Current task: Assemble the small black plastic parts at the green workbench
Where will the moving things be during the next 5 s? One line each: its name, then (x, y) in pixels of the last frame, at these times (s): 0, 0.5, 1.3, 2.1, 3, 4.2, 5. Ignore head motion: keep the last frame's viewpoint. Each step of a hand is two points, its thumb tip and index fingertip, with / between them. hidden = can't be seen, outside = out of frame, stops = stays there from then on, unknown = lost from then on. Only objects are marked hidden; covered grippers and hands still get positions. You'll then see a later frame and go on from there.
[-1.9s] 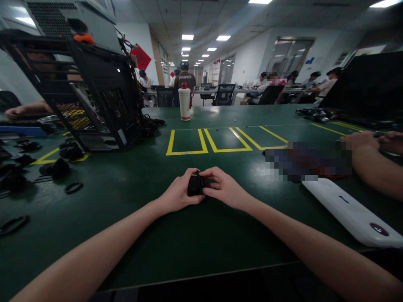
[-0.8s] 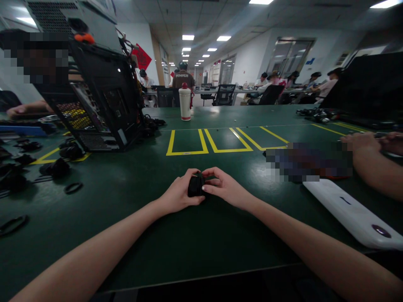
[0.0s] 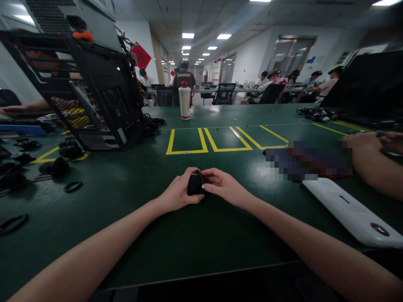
right hand: (204, 187)/(201, 175) (204, 188)/(203, 178) (204, 185)/(202, 175) (204, 192)/(201, 176) (204, 189)/(201, 179) (204, 195)/(203, 179) (204, 192)/(202, 179)

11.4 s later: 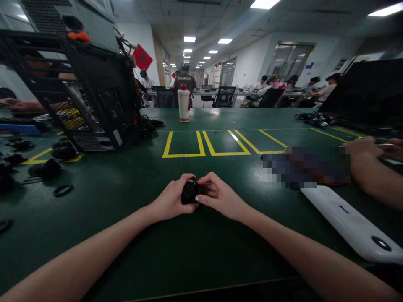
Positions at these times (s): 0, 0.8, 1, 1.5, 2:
small black plastic housing: (190, 192) (190, 193) (191, 193) (189, 193) (195, 198)
left hand: (197, 206)/(198, 179) (197, 207)/(199, 181) (197, 207)/(198, 180) (193, 204)/(195, 179) (194, 207)/(211, 192)
right hand: (199, 200)/(199, 186) (200, 202)/(197, 185) (202, 203)/(200, 189) (208, 188)/(206, 171) (216, 199)/(211, 184)

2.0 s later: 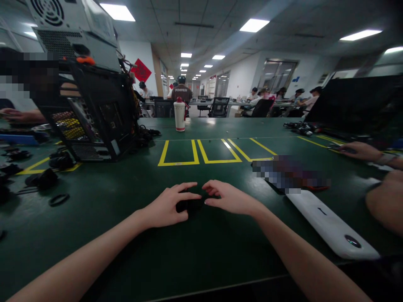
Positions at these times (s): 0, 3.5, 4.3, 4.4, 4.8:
small black plastic housing: (187, 204) hidden (187, 179) (189, 181) (190, 181)
right hand: (207, 204)/(202, 190) (216, 167)/(222, 179) (197, 174)/(194, 173) (193, 178)/(192, 174) (193, 180)/(193, 175)

